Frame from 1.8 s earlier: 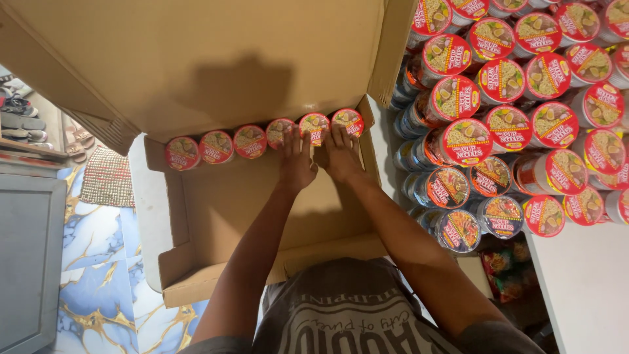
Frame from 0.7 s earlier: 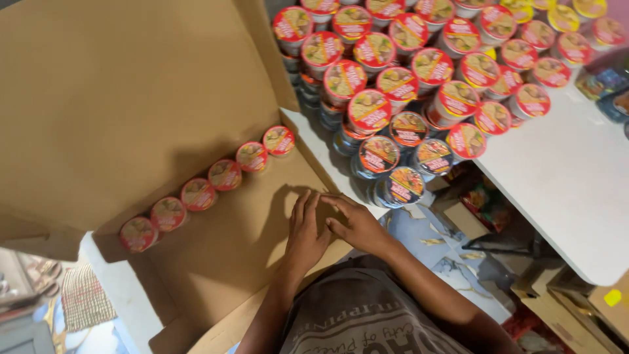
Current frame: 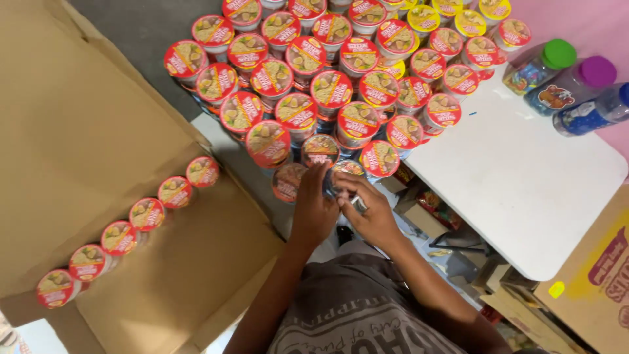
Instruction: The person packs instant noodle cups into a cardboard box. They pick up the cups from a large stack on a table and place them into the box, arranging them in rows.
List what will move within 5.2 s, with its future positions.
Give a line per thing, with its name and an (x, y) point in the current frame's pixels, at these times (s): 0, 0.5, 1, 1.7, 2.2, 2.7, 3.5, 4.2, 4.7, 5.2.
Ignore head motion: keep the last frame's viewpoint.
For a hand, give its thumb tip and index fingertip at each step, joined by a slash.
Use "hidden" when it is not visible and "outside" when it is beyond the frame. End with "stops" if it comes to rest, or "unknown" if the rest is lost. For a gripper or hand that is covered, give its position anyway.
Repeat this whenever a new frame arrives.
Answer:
red-lidded noodle cup: (358, 121) (357, 124) (355, 136) (342, 173) (338, 189) (288, 252) (185, 341) (130, 334) (111, 322) (100, 309)
red-lidded noodle cup: (378, 88) (378, 88) (381, 90) (390, 107) (380, 162) (332, 208) (235, 286) (174, 284) (156, 277) (136, 283)
left hand: (338, 198)/(324, 165) (381, 148)/(365, 119) (380, 157)/(369, 139) (372, 194)/(358, 178) (367, 215)/(330, 186) (333, 296)/(243, 271) outside outside outside (78, 337)/(32, 335)
right hand: (339, 201)/(336, 185) (404, 161)/(404, 141) (399, 117)/(410, 92) (401, 131)/(416, 107) (401, 193)/(405, 164) (344, 252)/(340, 220) (219, 352)/(201, 328) (145, 342)/(114, 325) (122, 332)/(102, 309) (109, 327)/(93, 308)

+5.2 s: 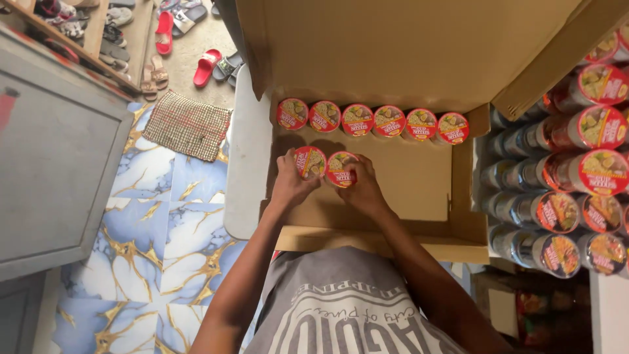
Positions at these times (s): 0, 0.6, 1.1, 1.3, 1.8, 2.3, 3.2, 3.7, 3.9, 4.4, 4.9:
red-lidded noodle cup: (309, 163) (310, 155) (303, 149) (300, 147) (300, 145) (291, 148) (284, 152) stops
red-lidded noodle cup: (343, 168) (341, 166) (335, 157) (333, 155) (332, 150) (325, 152) (317, 154) stops
left hand: (318, 178)/(291, 146) (310, 168)/(307, 141) (302, 163)/(312, 150) (300, 162)/(311, 148) (299, 160)/(309, 146) (308, 181)/(307, 154) (307, 218)/(305, 197) (329, 250)/(322, 228) (381, 270)/(375, 247) (474, 312)/(465, 284) (533, 327)/(529, 298)
right hand: (337, 189)/(346, 169) (337, 184)/(342, 162) (337, 172)/(335, 158) (333, 171)/(333, 156) (336, 153)/(340, 141) (328, 183)/(333, 157) (323, 210)/(331, 187) (383, 256)/(391, 230) (432, 271)/(440, 246) (540, 324)/(554, 296) (577, 335)/(588, 309)

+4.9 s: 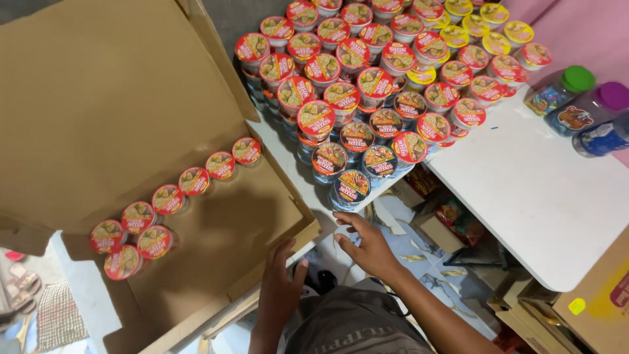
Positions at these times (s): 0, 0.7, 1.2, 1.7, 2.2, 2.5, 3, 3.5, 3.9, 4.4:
red-lidded noodle cup: (316, 118) (316, 118) (316, 118) (315, 136) (334, 182) (343, 172) (356, 168) (335, 190) (289, 198) (222, 222)
red-lidded noodle cup: (341, 96) (341, 96) (341, 96) (341, 96) (354, 118) (369, 118) (385, 143) (365, 159) (328, 166) (265, 198)
left hand: (303, 260)/(292, 240) (312, 235)/(298, 209) (357, 149)/(324, 119) (339, 147)/(331, 142) (359, 186)/(348, 184) (369, 178)/(357, 176) (380, 178)/(367, 173) (359, 202)/(345, 200) (304, 213)/(287, 211) (230, 238)/(215, 234)
right hand: (336, 238)/(335, 214) (343, 201)/(346, 179) (386, 157)/(387, 136) (371, 120)/(373, 90) (366, 129)/(373, 118) (384, 121)/(391, 105) (406, 151)/(411, 129) (386, 172)/(386, 150) (336, 181)/(337, 163) (257, 218)/(257, 201)

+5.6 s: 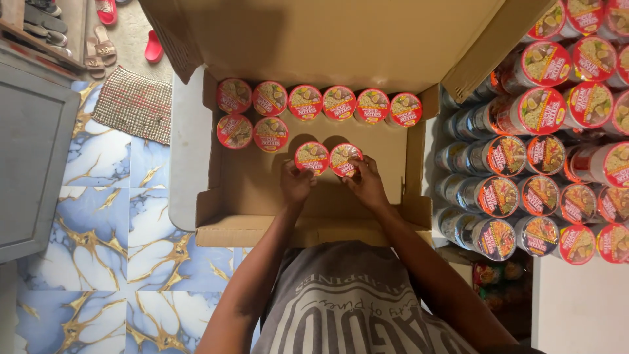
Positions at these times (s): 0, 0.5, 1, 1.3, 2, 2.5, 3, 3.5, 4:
red-lidded noodle cup: (312, 158) (307, 145) (306, 142) (307, 140) (307, 137) stops
red-lidded noodle cup: (346, 160) (340, 150) (340, 142) (340, 139) (341, 138) (339, 135) (345, 133) stops
left hand: (312, 168)/(304, 161) (308, 157)/(293, 150) (308, 152)/(295, 147) (308, 153)/(296, 147) (309, 148)/(300, 146) (316, 162)/(306, 159) (341, 197)/(333, 186) (399, 190)/(394, 175) (483, 205)/(480, 189)
right hand: (344, 179)/(351, 160) (338, 168)/(346, 149) (337, 161)/(345, 142) (338, 158)/(344, 139) (341, 158)/(346, 137) (350, 159)/(351, 136) (354, 201)/(354, 181) (418, 198)/(421, 176) (514, 211)/(524, 188)

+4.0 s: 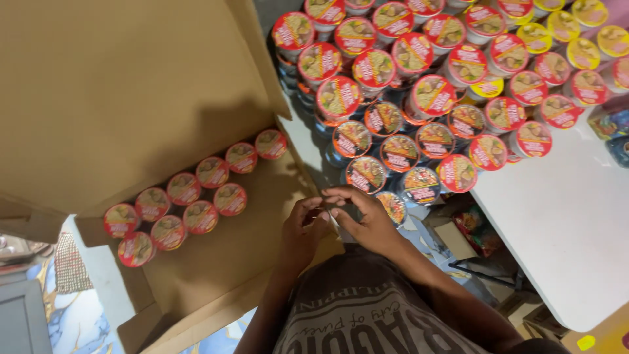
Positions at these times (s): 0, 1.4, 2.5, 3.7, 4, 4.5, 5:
red-lidded noodle cup: (433, 95) (422, 106) (384, 161) (301, 240) (255, 236) (238, 209) (261, 225)
red-lidded noodle cup: (466, 65) (466, 65) (471, 109) (357, 211) (307, 210) (272, 191) (286, 211)
left hand: (325, 215)/(320, 200) (438, 125)/(431, 104) (406, 182)/(389, 166) (275, 259)/(260, 191) (221, 261)/(210, 202) (253, 228)/(222, 208) (273, 239)/(255, 225)
right hand: (333, 213)/(328, 191) (479, 128)/(490, 103) (476, 134)/(491, 114) (398, 199)/(350, 144) (336, 202)/(315, 148) (269, 211)/(280, 181) (282, 231)/(293, 220)

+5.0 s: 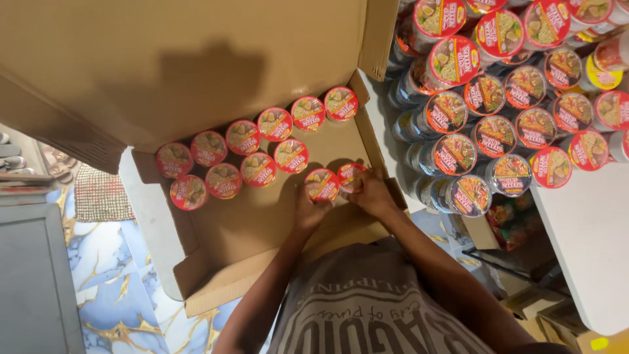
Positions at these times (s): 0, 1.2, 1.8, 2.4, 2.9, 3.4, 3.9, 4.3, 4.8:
red-lidded noodle cup: (321, 186) (325, 172) (328, 150) (325, 142) (324, 140) stops
red-lidded noodle cup: (352, 177) (359, 166) (362, 153) (359, 137) (356, 130) stops
left hand: (332, 202)/(318, 185) (330, 192)/(336, 180) (331, 171)/(338, 160) (331, 160)/(336, 149) (328, 166)/(332, 148) (327, 172)/(332, 145) (331, 175)/(331, 144) (327, 185)/(326, 147) (325, 187)/(321, 145)
right hand: (344, 197)/(357, 188) (352, 185)/(355, 174) (357, 168)/(353, 157) (355, 155)/(352, 142) (353, 147)/(346, 134) (350, 147)/(347, 131) (351, 162)/(346, 138) (346, 188)/(342, 165) (357, 194)/(353, 174)

